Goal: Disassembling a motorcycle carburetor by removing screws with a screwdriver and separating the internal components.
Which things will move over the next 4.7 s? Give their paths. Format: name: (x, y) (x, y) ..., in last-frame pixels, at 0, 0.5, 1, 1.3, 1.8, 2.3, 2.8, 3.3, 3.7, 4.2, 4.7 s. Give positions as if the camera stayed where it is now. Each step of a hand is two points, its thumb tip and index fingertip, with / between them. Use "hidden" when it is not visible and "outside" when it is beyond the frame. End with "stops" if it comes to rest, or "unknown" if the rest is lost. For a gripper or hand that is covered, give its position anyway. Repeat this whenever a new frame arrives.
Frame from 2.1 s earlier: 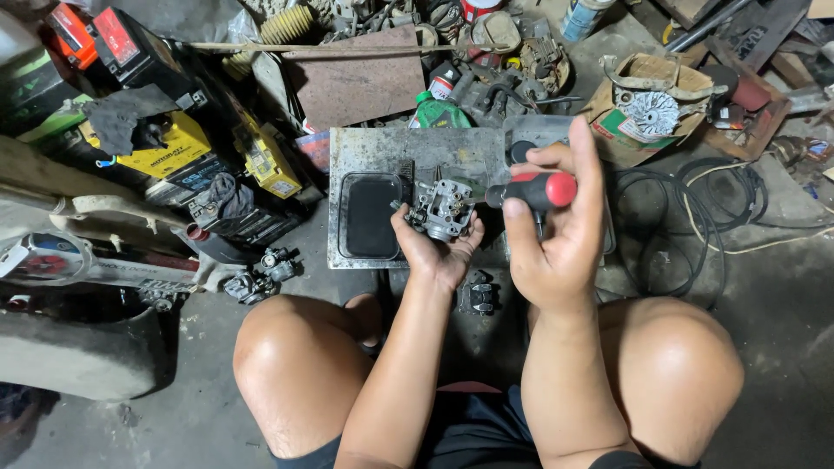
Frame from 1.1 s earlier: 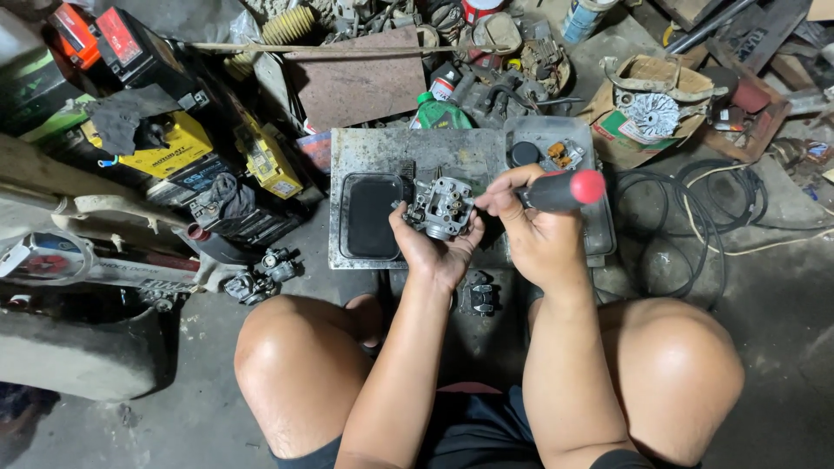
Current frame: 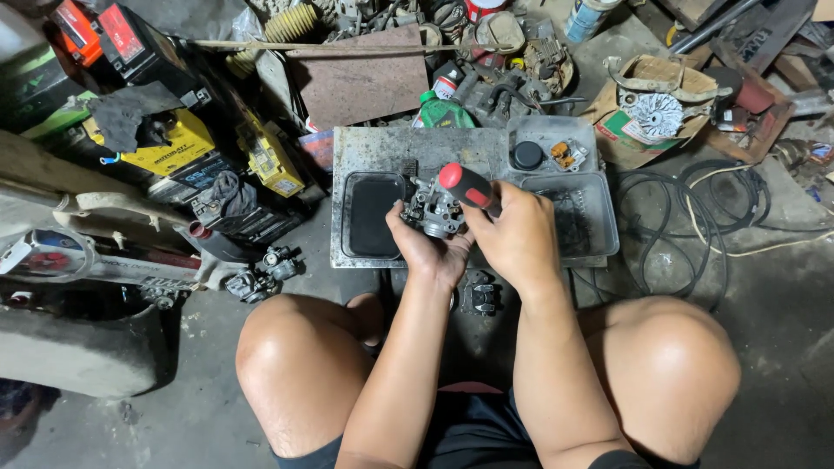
grey metal carburetor body: (435, 208) (421, 203) (374, 199) (321, 203) (334, 201) (357, 197) (409, 194) (459, 193) (469, 196) (465, 197) (472, 191)
red and black screwdriver: (474, 191) (550, 184) (536, 155) (448, 179) (407, 188) (441, 180) (542, 149) (607, 162) (616, 157) (551, 159) (585, 159)
small brass carburetor jet: (460, 202) (463, 199) (469, 167) hidden hidden hidden hidden hidden hidden hidden hidden
left hand: (390, 189)/(435, 188) (372, 191)/(419, 189) (323, 197)/(368, 184) (272, 211)/(317, 189) (285, 207)/(330, 185) (303, 198)/(352, 182) (355, 189)/(400, 187) (430, 182)/(438, 176) (447, 186)/(442, 181) (455, 195)/(450, 179) (470, 207)/(463, 178)
right hand: (469, 202)/(480, 209) (480, 197)/(480, 184) (486, 170)/(485, 165) (432, 194)/(438, 213) (398, 232)/(405, 227) (432, 209)/(436, 206) (511, 152)/(501, 178) (612, 184)/(563, 158) (607, 181)/(559, 169) (521, 189)/(505, 169) (551, 184)/(534, 161)

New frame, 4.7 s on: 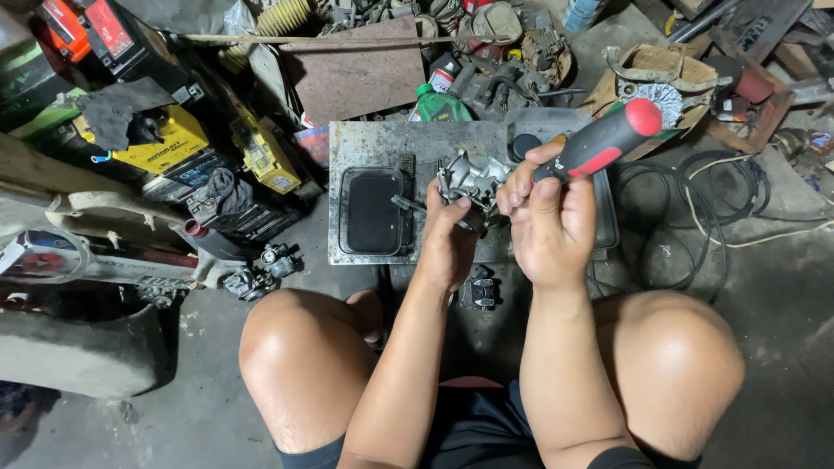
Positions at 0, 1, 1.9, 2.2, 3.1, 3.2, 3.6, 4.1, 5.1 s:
grey metal carburetor body: (469, 186) (454, 186) (464, 170) (452, 177) (460, 188) (460, 188) (459, 188) (459, 188) (467, 201)
red and black screwdriver: (584, 152) (489, 174) (459, 210) (476, 202) (567, 173) (565, 170) (564, 162) (527, 162) (500, 175)
left hand: (467, 203)/(459, 174) (463, 192)/(449, 176) (483, 208)/(454, 183) (476, 210)/(452, 178) (446, 184)/(435, 168) (449, 186)/(439, 170) (449, 184)/(445, 172) (451, 184)/(446, 174) (468, 186)/(460, 180)
right hand: (549, 179)/(532, 155) (481, 201)/(496, 182) (460, 219)/(473, 203) (455, 216)/(468, 196) (541, 190)/(517, 179) (531, 191)/(513, 178) (511, 188)/(511, 159) (475, 190)/(496, 164) (505, 205)/(511, 147)

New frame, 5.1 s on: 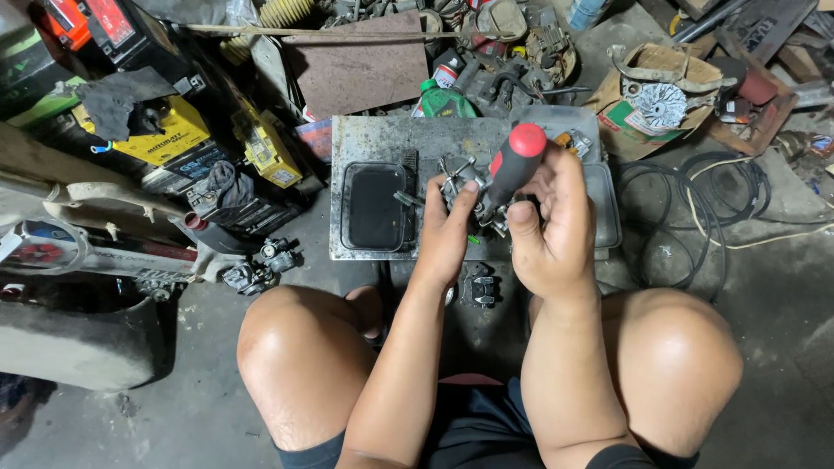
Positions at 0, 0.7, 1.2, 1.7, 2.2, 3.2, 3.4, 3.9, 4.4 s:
grey metal carburetor body: (472, 198) (481, 204) (476, 205) (475, 202) (483, 207) (493, 218) (499, 215) (502, 205) (494, 202)
red and black screwdriver: (509, 172) (539, 194) (523, 205) (531, 211) (534, 217) (551, 218) (565, 220) (580, 231) (564, 230)
left hand: (474, 183)/(465, 177) (483, 199)/(468, 188) (477, 194)/(471, 195) (473, 199)/(471, 197) (483, 200)/(481, 195) (495, 197)/(492, 197) (504, 200)/(497, 197) (504, 190)/(499, 181) (486, 184)/(483, 174)
right hand: (515, 203)/(521, 144) (535, 200)/(575, 164) (507, 206)/(511, 180) (516, 217)/(519, 195) (540, 229)/(522, 199) (594, 238)/(543, 206) (556, 224)/(569, 198) (581, 261)/(600, 204) (575, 252)/(571, 209)

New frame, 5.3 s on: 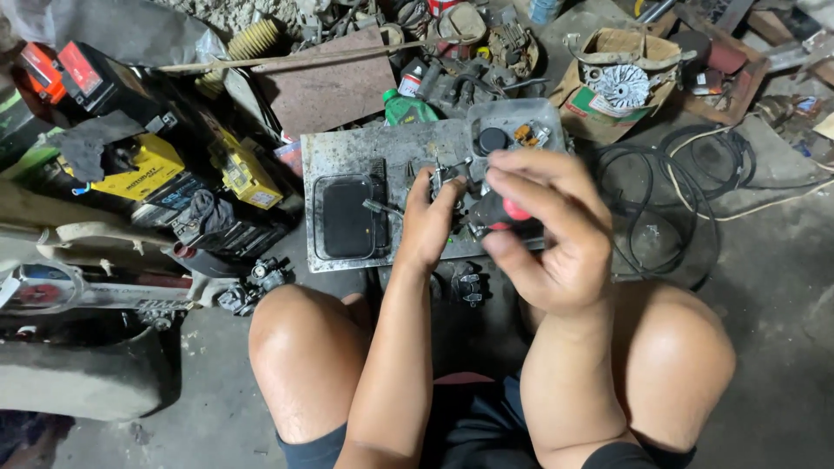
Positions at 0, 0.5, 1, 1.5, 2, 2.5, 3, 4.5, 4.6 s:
grey metal carburetor body: (460, 198) (458, 199) (450, 207) (443, 208) (445, 211) (449, 210) (449, 210) (432, 209) (434, 209)
red and black screwdriver: (495, 210) (488, 204) (478, 196) (462, 206) (467, 202) (472, 197) (467, 198) (445, 210) (461, 198)
left hand: (457, 183)/(454, 176) (450, 188)/(451, 182) (439, 193)/(440, 187) (430, 192)/(433, 188) (435, 193)/(433, 189) (437, 191)/(440, 191) (440, 186)/(437, 192) (421, 190)/(425, 191) (420, 189)/(424, 188)
right hand: (482, 231)/(491, 176) (469, 214)/(487, 170) (481, 208)/(499, 144) (464, 215)/(448, 171) (433, 217)/(442, 190) (462, 203)/(482, 148) (460, 202)/(475, 146) (424, 234)/(448, 165) (447, 202)/(463, 157)

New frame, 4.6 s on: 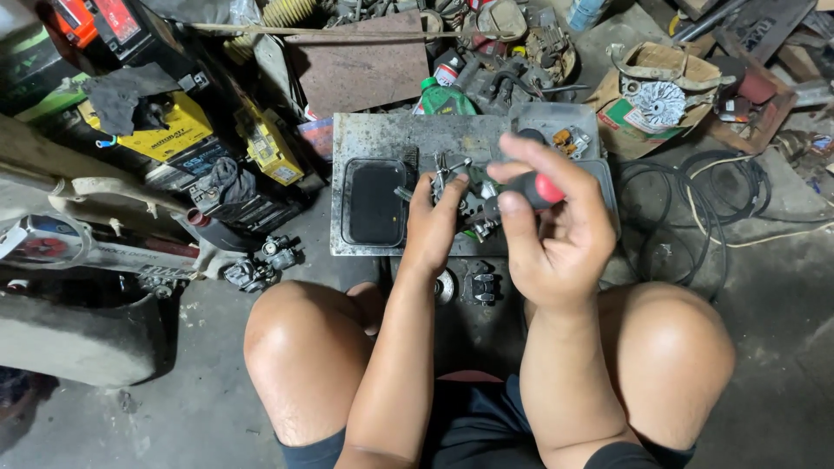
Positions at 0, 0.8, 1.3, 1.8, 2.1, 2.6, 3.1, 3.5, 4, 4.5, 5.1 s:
red and black screwdriver: (521, 194) (503, 195) (500, 187) (499, 190) (498, 202) (506, 203) (500, 197) (507, 190) (522, 200) (522, 213) (516, 207)
right hand: (504, 196)/(532, 151) (509, 203)/(518, 151) (508, 200)/(515, 155) (499, 210)/(524, 148) (483, 217)/(506, 183) (475, 215)/(520, 174) (479, 210)/(506, 174) (482, 202)/(516, 158) (497, 196)/(529, 164) (506, 207)/(527, 179) (531, 213)/(525, 167)

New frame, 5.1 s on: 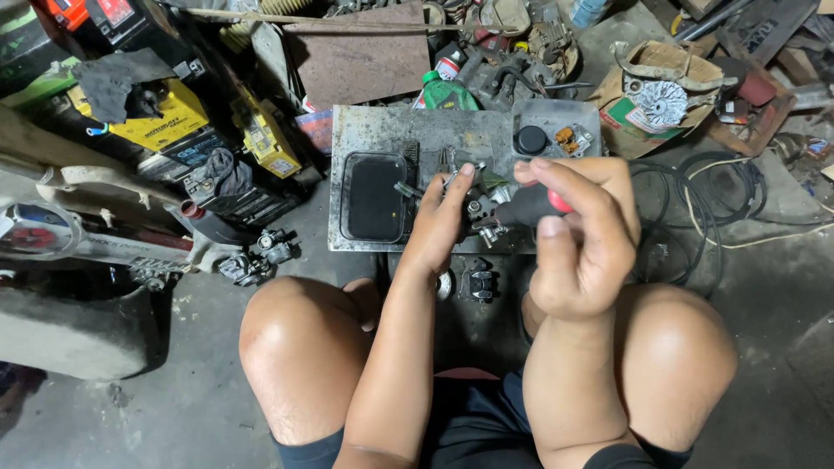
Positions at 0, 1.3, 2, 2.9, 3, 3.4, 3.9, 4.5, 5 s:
red and black screwdriver: (528, 206) (538, 196) (534, 195) (531, 189) (539, 192) (534, 195) (529, 208) (518, 217) (534, 209)
right hand: (543, 213)/(538, 166) (526, 191)/(549, 148) (555, 201)/(535, 152) (531, 190)/(555, 150) (562, 197)/(560, 148) (546, 205)/(544, 156) (549, 216)/(535, 177) (542, 233)/(524, 195) (568, 219)/(554, 165)

